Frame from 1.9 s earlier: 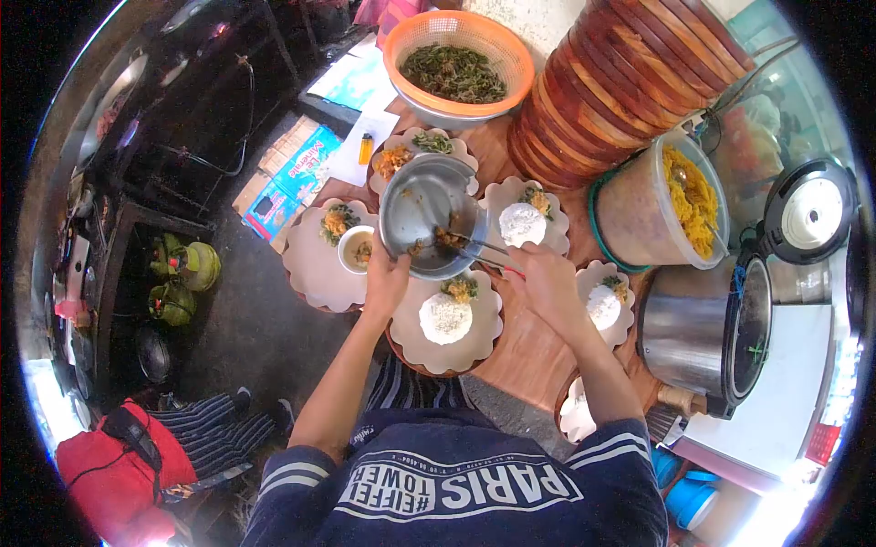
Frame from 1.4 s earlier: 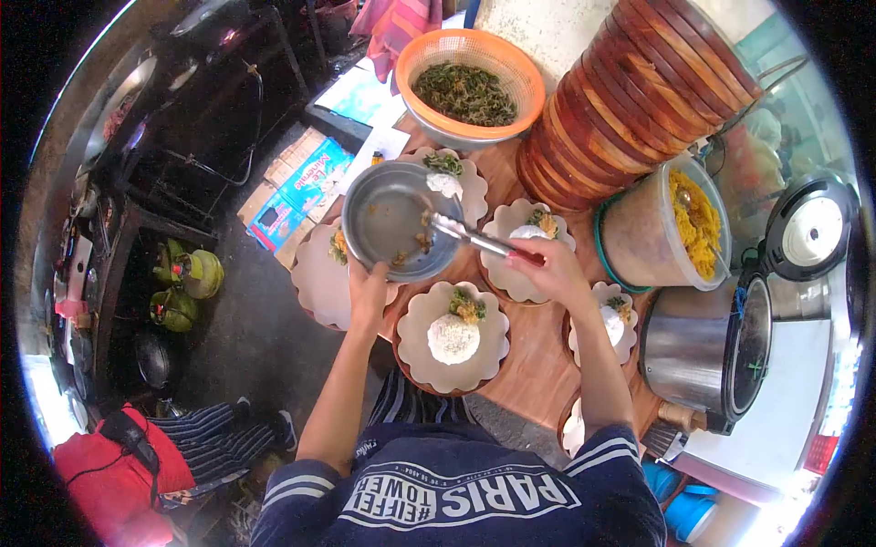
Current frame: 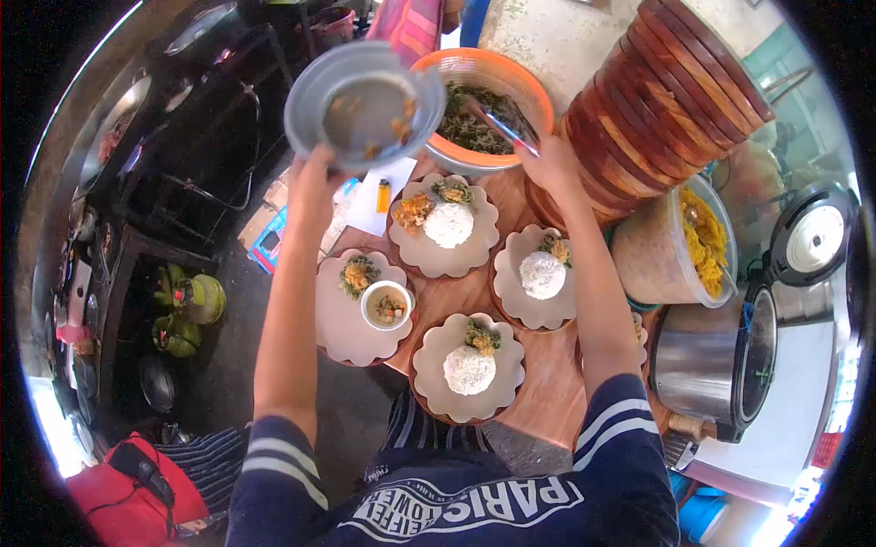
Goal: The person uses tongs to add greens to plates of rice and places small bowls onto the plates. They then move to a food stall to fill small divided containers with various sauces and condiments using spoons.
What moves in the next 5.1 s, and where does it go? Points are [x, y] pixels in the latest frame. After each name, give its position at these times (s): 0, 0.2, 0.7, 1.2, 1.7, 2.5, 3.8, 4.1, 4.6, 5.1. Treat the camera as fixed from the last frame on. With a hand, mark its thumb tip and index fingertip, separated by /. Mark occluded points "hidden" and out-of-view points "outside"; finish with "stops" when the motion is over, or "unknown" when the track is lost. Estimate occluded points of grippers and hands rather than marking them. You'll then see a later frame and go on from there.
metal bowl: [364, 107] [443, 67] [477, 97] [477, 97] [477, 97] hidden hidden hidden hidden hidden
left hand: [333, 149]/[341, 146] [419, 88]/[422, 92] [411, 210]/[414, 183] [398, 491]/[397, 483] [404, 546]/[406, 543] outside outside outside outside outside
right hand: [519, 150]/[535, 144] [530, 154]/[552, 128] [484, 441]/[482, 432] [547, 477]/[539, 484] [495, 484]/[493, 484] outside outside outside outside outside

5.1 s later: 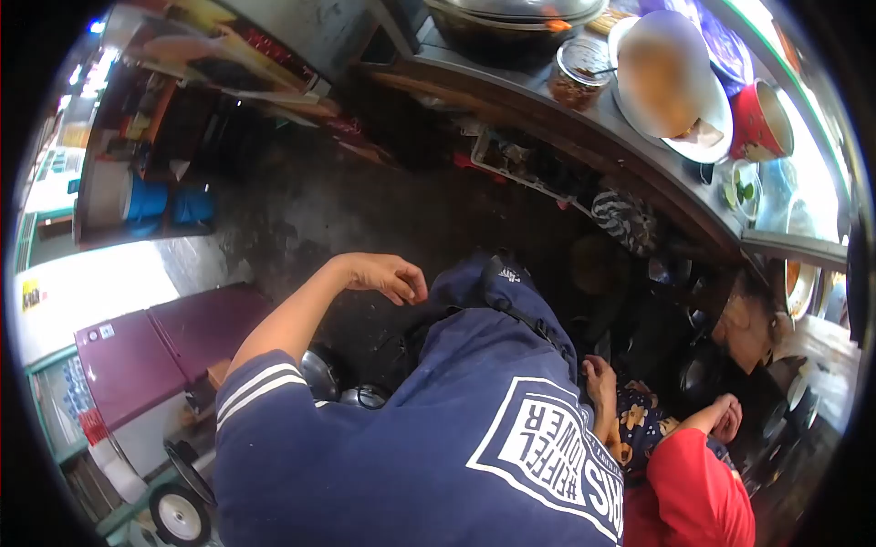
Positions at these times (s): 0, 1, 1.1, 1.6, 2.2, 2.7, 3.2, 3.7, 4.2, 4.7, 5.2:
small white bowl: hidden hidden hidden hidden hidden hidden hidden hidden hidden [755, 464] [494, 542]
left hand: [415, 297]/[422, 298] [426, 297]/[429, 321] [445, 267]/[443, 291] [576, 265]/[549, 277] unknown
right hand: [587, 362]/[587, 358] [584, 344]/[582, 340] [585, 358]/[587, 353] [782, 408]/[784, 403] unknown

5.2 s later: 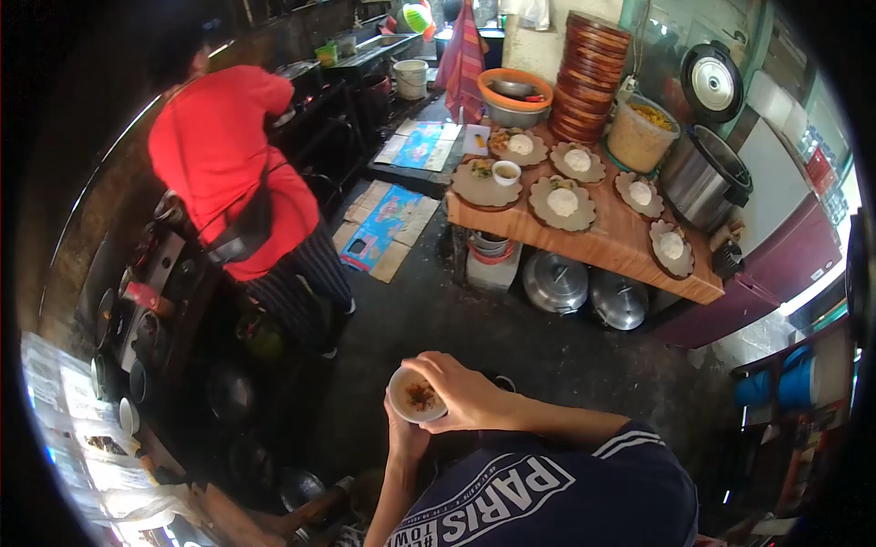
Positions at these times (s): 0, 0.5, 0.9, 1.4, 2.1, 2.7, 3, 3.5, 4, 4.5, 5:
small white bowl: hidden hidden hidden hidden hidden hidden hidden [566, 185] [571, 193] [656, 194] [656, 202]
small white bowl: [418, 392] [561, 206] [553, 144] [539, 142] stops
small white bowl: hidden [519, 265] [515, 211] [524, 192] [593, 153] [596, 163] stops
small white bowl: hidden hidden hidden hidden [571, 187] [565, 195] [581, 189] [598, 189] [587, 202] stops
left hand: [389, 387]/[413, 372] [502, 250]/[524, 248] [494, 193]/[514, 197] [504, 174]/[518, 180] [565, 155]/[574, 162] [561, 163]/[571, 170] [574, 162]/[577, 169] [555, 170]/[560, 176] [562, 175]/[566, 181] [624, 194]/[615, 194] [513, 327]/[511, 331]
right hand: [428, 423]/[412, 370] [562, 229]/[559, 185] [548, 153]/[556, 135] [535, 150]/[543, 134] [594, 150]/[592, 136] [593, 166]/[597, 150] [593, 169]/[586, 145] [603, 177]/[600, 155] [596, 194]/[594, 170] [651, 196]/[659, 187] [660, 203]/[664, 200]

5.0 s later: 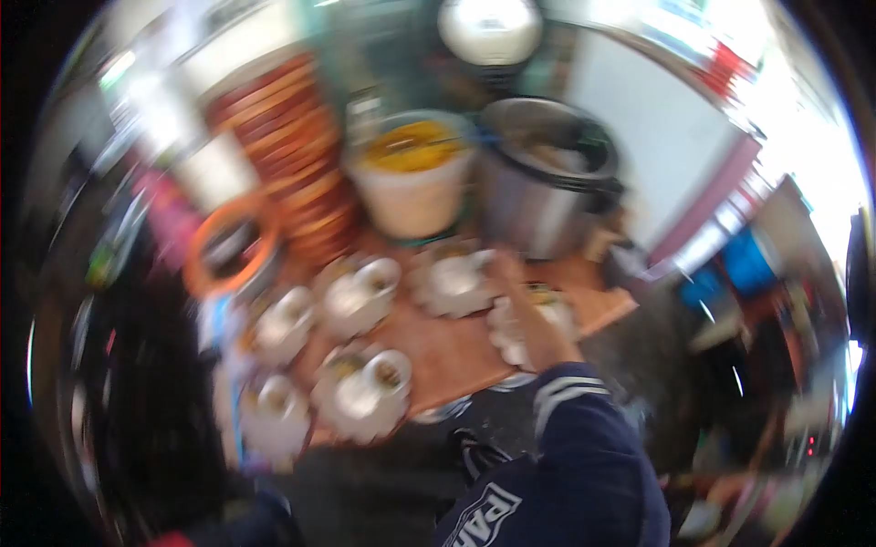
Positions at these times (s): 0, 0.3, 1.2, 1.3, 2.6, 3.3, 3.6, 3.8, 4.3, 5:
small white bowl: hidden hidden hidden hidden hidden [438, 526] [554, 362] [571, 319] [576, 316] hidden
right hand: [488, 268]/[492, 258] [374, 428]/[362, 403] unknown

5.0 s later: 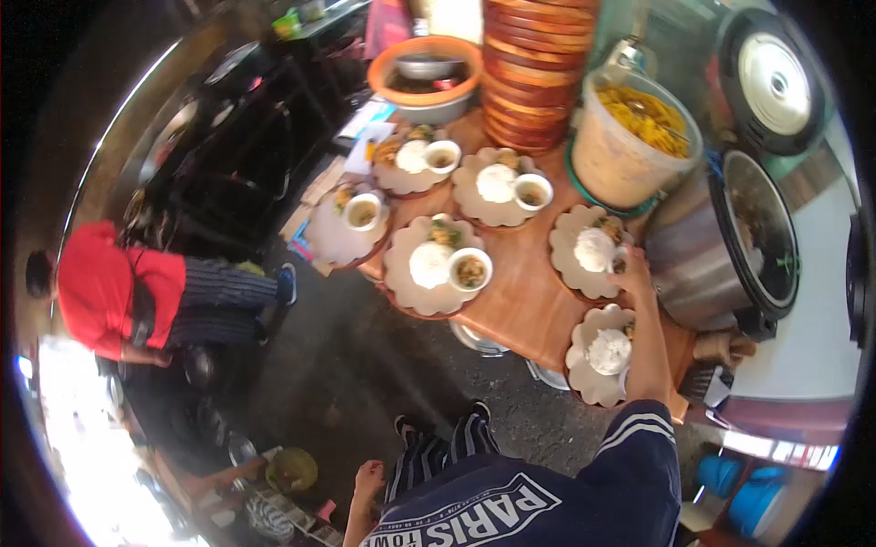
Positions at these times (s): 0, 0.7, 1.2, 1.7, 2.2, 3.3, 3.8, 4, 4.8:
left hand: [379, 465]/[380, 463] [223, 485]/[203, 476] outside unknown
right hand: [609, 280]/[625, 242] [233, 474]/[233, 484] [169, 447]/[185, 457] [174, 461]/[181, 460] [182, 485]/[188, 484] [169, 500]/[172, 497] [176, 497]/[178, 495] stops

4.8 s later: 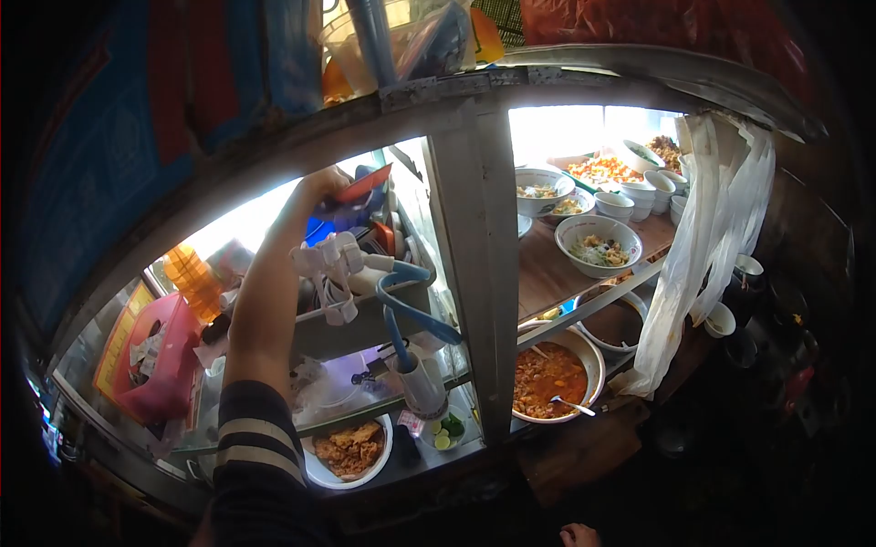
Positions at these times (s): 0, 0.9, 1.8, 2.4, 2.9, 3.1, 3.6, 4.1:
red divided container: [363, 185] [242, 202] [224, 454] [605, 475] [615, 434] [618, 421] stops
purple divided container: hidden hidden [229, 507] [593, 504] [601, 467] [601, 467] [587, 474] [555, 474]
purple divided container: hidden [279, 219] [182, 351] [557, 464] [562, 444] stops
purple divided container: hidden [286, 191] [186, 346] [582, 443] [590, 432] stops
left hand: [377, 176]/[370, 181] [236, 159]/[244, 160] [194, 424]/[198, 404] [576, 476]/[574, 471] [583, 459]/[578, 453] [581, 460]/[572, 451] [569, 482]/[566, 483] [554, 490]/[538, 479]
right hand: [565, 532]/[565, 529] [501, 521]/[503, 513] [284, 520]/[257, 504] [610, 501]/[612, 492] [620, 453]/[622, 446] [621, 444]/[621, 437] [601, 422]/[597, 407] [570, 367]/[565, 366]

